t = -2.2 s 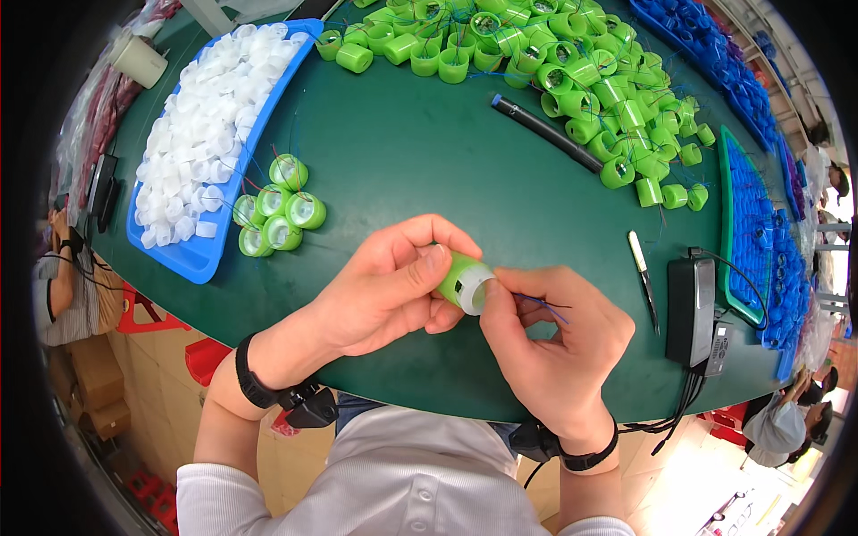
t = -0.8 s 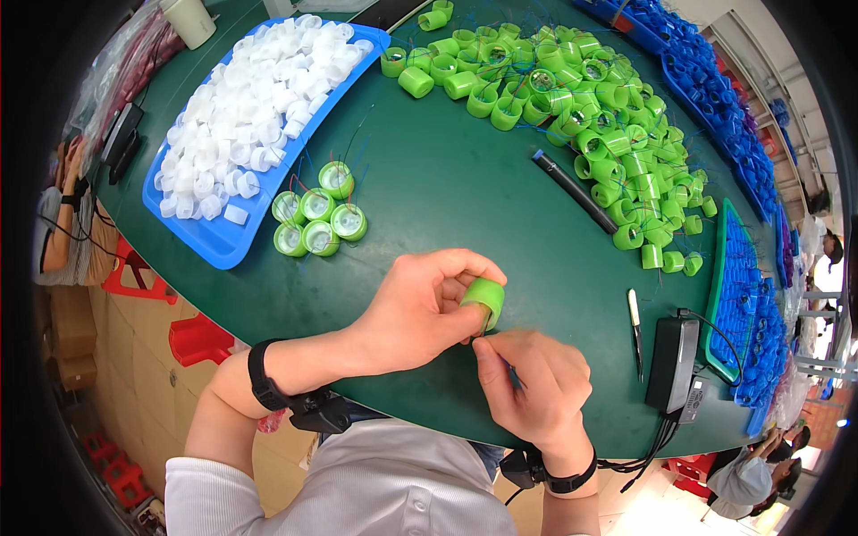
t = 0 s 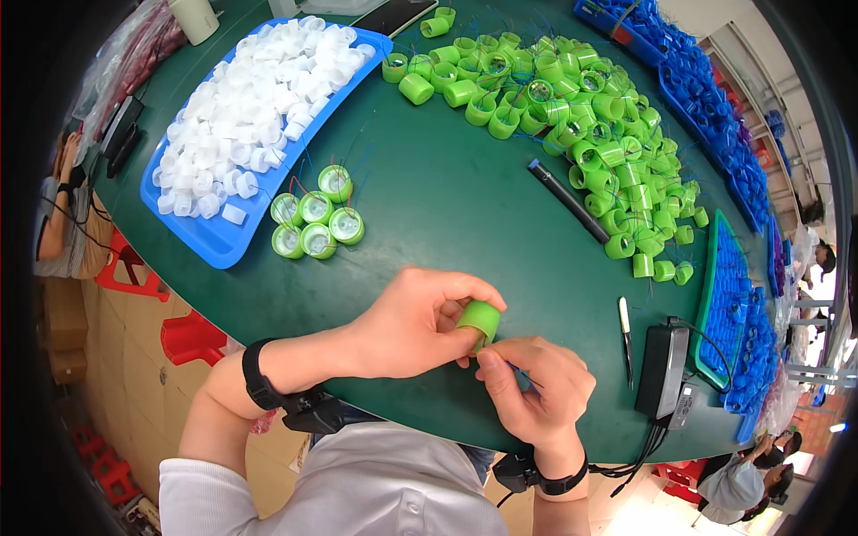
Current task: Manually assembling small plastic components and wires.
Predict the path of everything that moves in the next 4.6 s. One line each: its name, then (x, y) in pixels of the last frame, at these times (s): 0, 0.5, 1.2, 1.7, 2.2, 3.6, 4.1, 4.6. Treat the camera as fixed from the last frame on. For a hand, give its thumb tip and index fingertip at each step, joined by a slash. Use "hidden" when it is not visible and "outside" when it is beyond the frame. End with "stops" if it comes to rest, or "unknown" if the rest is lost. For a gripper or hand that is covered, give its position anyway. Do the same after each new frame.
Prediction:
green plastic cap with white insert and wires: (479, 323) (483, 319) (462, 331) (450, 338) (461, 367) (475, 369) (458, 366) (461, 364)
black marker with blue end: (568, 201) (568, 201) (568, 201) (566, 233) (525, 437) (517, 392) (506, 388) (536, 417)
left hand: (478, 330)/(501, 310) (486, 322)/(505, 312) (466, 306)/(452, 294) (446, 364)/(448, 324) (455, 386)/(458, 352) (458, 390)/(460, 357) (455, 384)/(456, 355) (454, 384)/(458, 351)
right hand: (482, 350)/(492, 351) (503, 335)/(505, 330) (613, 320)/(619, 309) (573, 244)/(578, 233) (667, 500)/(539, 484) (628, 427)/(533, 411) (600, 409)/(503, 404) (665, 433)/(550, 441)

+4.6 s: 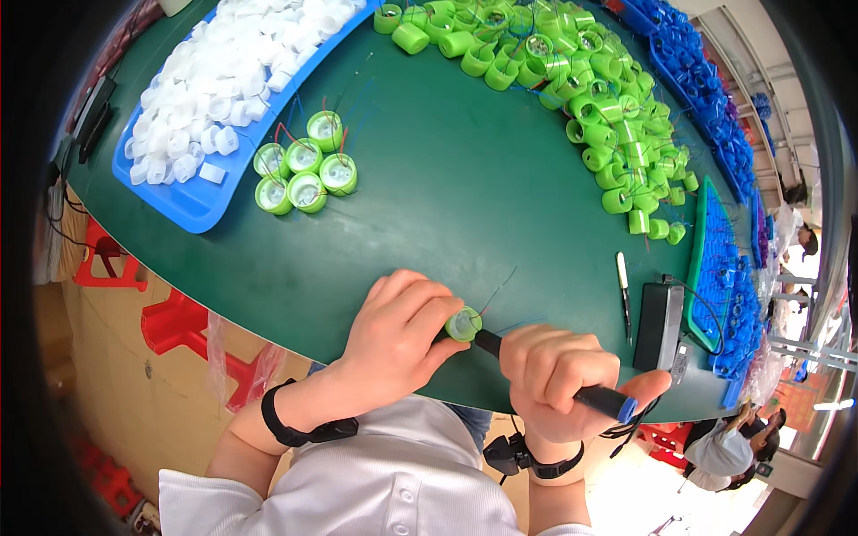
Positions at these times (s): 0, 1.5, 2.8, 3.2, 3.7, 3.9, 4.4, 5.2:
green plastic cap with white insert and wires: (463, 323) (418, 300) hidden hidden hidden hidden hidden hidden
black marker with blue end: (550, 374) (592, 346) (579, 279) (594, 290) stops
black cable: hidden hidden hidden hidden hidden (521, 421) (488, 453) (387, 418)
left hand: (455, 345)/(460, 308) (415, 327)/(411, 292) (405, 396)/(419, 380) (458, 450)/(478, 435) (497, 387)/(503, 375) (503, 425)/(497, 418) (478, 453)/(476, 447) (241, 356)/(236, 351)
right hand: (686, 383)/(568, 398) (684, 365)/(583, 381) (600, 287)/(609, 282) (674, 407)/(678, 413) (676, 422)/(679, 430) (679, 432)/(681, 439) (607, 436)/(613, 446) (781, 473)/(779, 478)

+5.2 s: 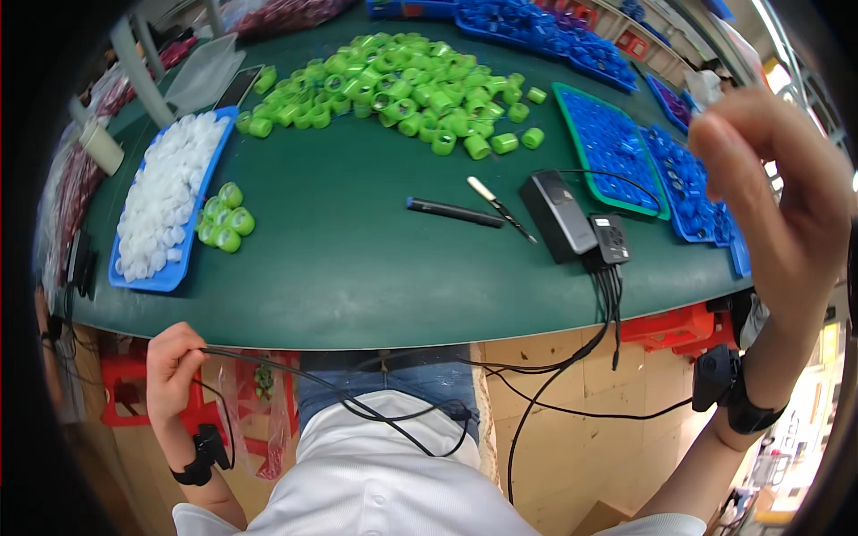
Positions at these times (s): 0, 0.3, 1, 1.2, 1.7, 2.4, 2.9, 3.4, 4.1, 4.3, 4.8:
black cable: (335, 391) (415, 420) hidden hidden hidden hidden hidden hidden hidden hidden hidden
green plastic cap with wires: hidden hidden hidden hidden (468, 138) (351, 254) (358, 215) (361, 224) (375, 222) (368, 226) (367, 236)
left hand: (207, 356)/(204, 354) (239, 409)/(242, 405) (369, 357)/(380, 338) (362, 342)/(372, 322) (288, 391)/(305, 364) (352, 247)/(346, 249) (317, 203)/(322, 210) (318, 209)/(321, 209) (328, 227)/(330, 221) (326, 230)/(327, 225) (176, 256)/(168, 245)
right hand: (683, 148)/(699, 160) (525, 219)/(542, 207) (441, 129)/(451, 129) (454, 154)/(471, 155) (457, 149)/(475, 128) (360, 273)/(331, 188) (335, 225)/(336, 214) (339, 227)/(335, 217) (354, 230)/(352, 220) (352, 230)/(348, 223) (352, 236)/(344, 229)

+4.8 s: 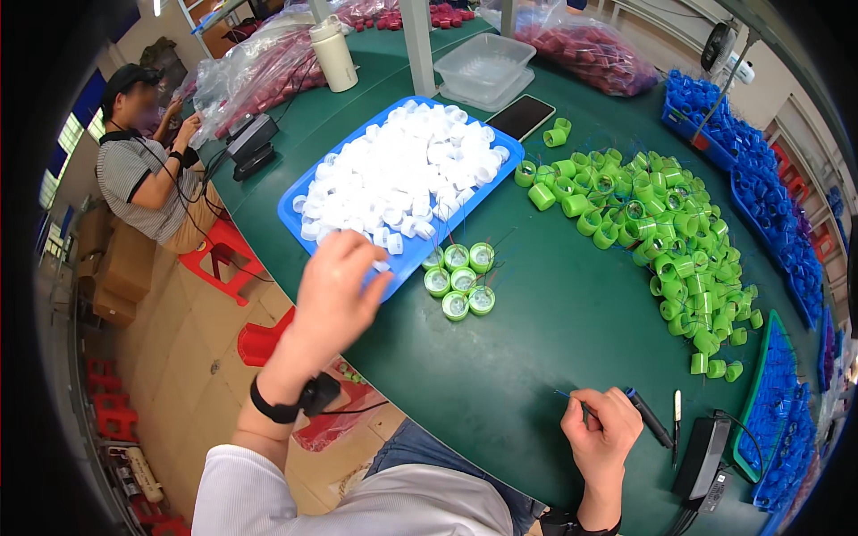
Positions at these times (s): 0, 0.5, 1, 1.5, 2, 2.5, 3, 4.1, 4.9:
white plastic insert: (381, 267) (420, 299) (602, 395) (595, 395) (596, 397) (592, 392) (591, 397) stops
left hand: (393, 279)/(392, 264) (426, 316)/(415, 303) (593, 395)/(617, 379) (589, 397)/(608, 386) (588, 397)/(608, 389) (589, 391)/(605, 386) (587, 392)/(603, 389) (584, 403)/(600, 393) (586, 395)/(601, 398)
right hand: (577, 401)/(579, 398) (575, 414)/(580, 413) (606, 426)/(616, 424) (607, 414)/(613, 409) (604, 414)/(613, 408) (607, 414)/(610, 405) (612, 410)/(613, 404) (603, 410)/(611, 409) (606, 408)/(613, 408)

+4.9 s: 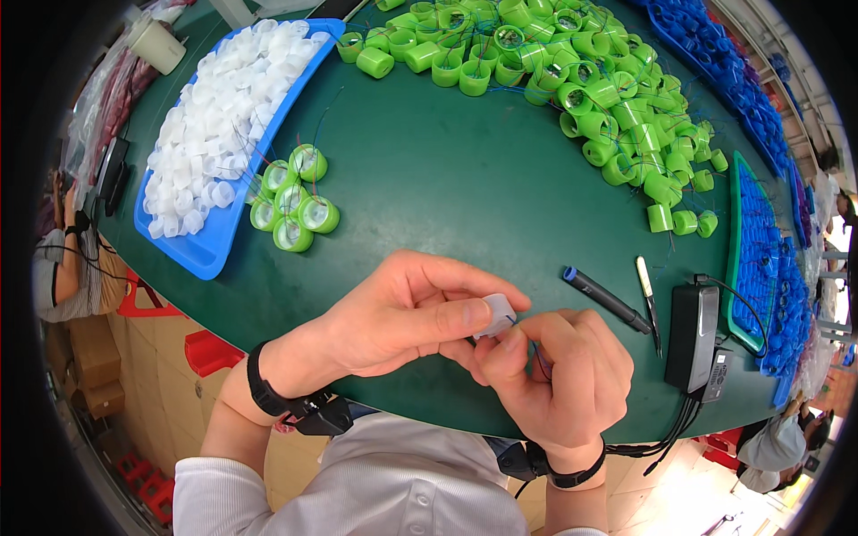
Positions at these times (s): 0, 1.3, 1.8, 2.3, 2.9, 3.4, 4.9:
green plastic cap with wires: hidden hidden hidden hidden hidden (556, 327) (523, 297)
white plastic insert: (495, 315) (500, 313) (503, 314) (504, 307) (502, 305) (488, 270) (485, 262)
left hand: (477, 311)/(516, 301) (485, 324)/(515, 294) (485, 315)/(522, 298) (487, 306)/(522, 296) (488, 316)/(518, 291) (477, 276)/(497, 255) (483, 266)/(489, 252)
right hand: (522, 320)/(533, 320) (507, 322)/(521, 318) (507, 322)/(531, 313) (505, 315)/(528, 311) (500, 308)/(524, 304) (527, 303)/(534, 296) (508, 287)/(512, 276)

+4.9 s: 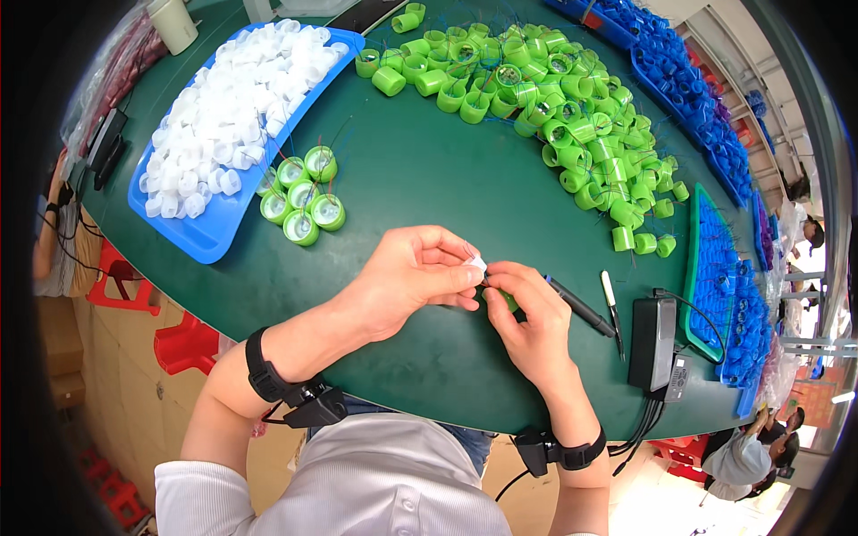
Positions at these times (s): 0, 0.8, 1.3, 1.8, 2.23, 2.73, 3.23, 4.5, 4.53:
green plastic cap with wires: (504, 300) (529, 295) (517, 307) (528, 309) (516, 311) (519, 319) (520, 321) (513, 277) (513, 279)
white plastic insert: (475, 267) (477, 262) (484, 270) (485, 275) (484, 277) (488, 273) (491, 291) (489, 278) (489, 280)
left hand: (474, 270)/(478, 260) (469, 262)/(482, 257) (472, 267)/(487, 264) (475, 269)/(487, 273) (473, 275)/(486, 272) (475, 277)/(489, 269) (481, 297)/(494, 279) (482, 290)/(491, 256) (484, 294)/(493, 258)
right hand: (491, 292)/(496, 281) (505, 278)/(512, 273) (495, 284)/(501, 284) (498, 282)/(511, 280) (494, 281)/(506, 286) (495, 297)/(512, 289) (497, 297)/(509, 298) (504, 288)/(518, 281) (505, 289)/(519, 284)

